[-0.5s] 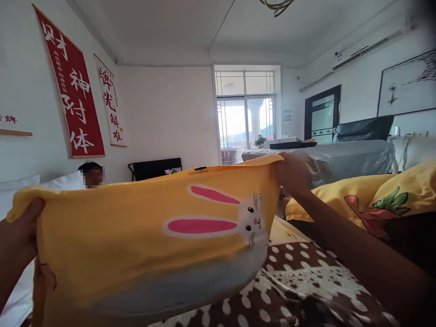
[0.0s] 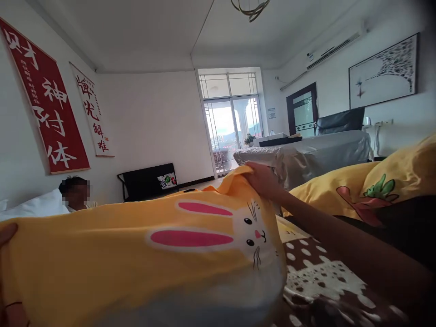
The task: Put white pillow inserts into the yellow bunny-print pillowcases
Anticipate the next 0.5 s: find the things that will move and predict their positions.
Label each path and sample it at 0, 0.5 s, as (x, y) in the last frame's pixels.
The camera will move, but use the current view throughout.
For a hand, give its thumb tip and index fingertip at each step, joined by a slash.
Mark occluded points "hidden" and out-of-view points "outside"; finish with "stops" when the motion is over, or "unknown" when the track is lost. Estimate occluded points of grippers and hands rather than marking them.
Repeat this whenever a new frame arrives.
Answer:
white pillow in yellow bunny-print pillowcase: (146, 263) (193, 259)
right hand: (251, 166)/(251, 174) (217, 214)/(214, 201)

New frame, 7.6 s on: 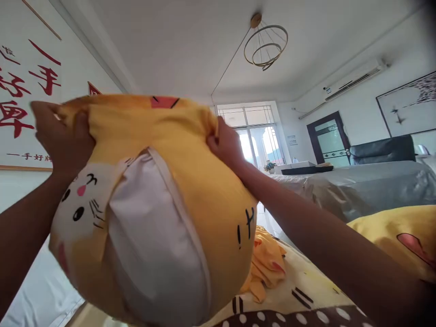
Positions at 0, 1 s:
white pillow in yellow bunny-print pillowcase: (153, 209) (177, 259)
left hand: (86, 119)/(72, 112) (123, 178)/(117, 187)
right hand: (212, 137)/(207, 133) (211, 175)/(215, 174)

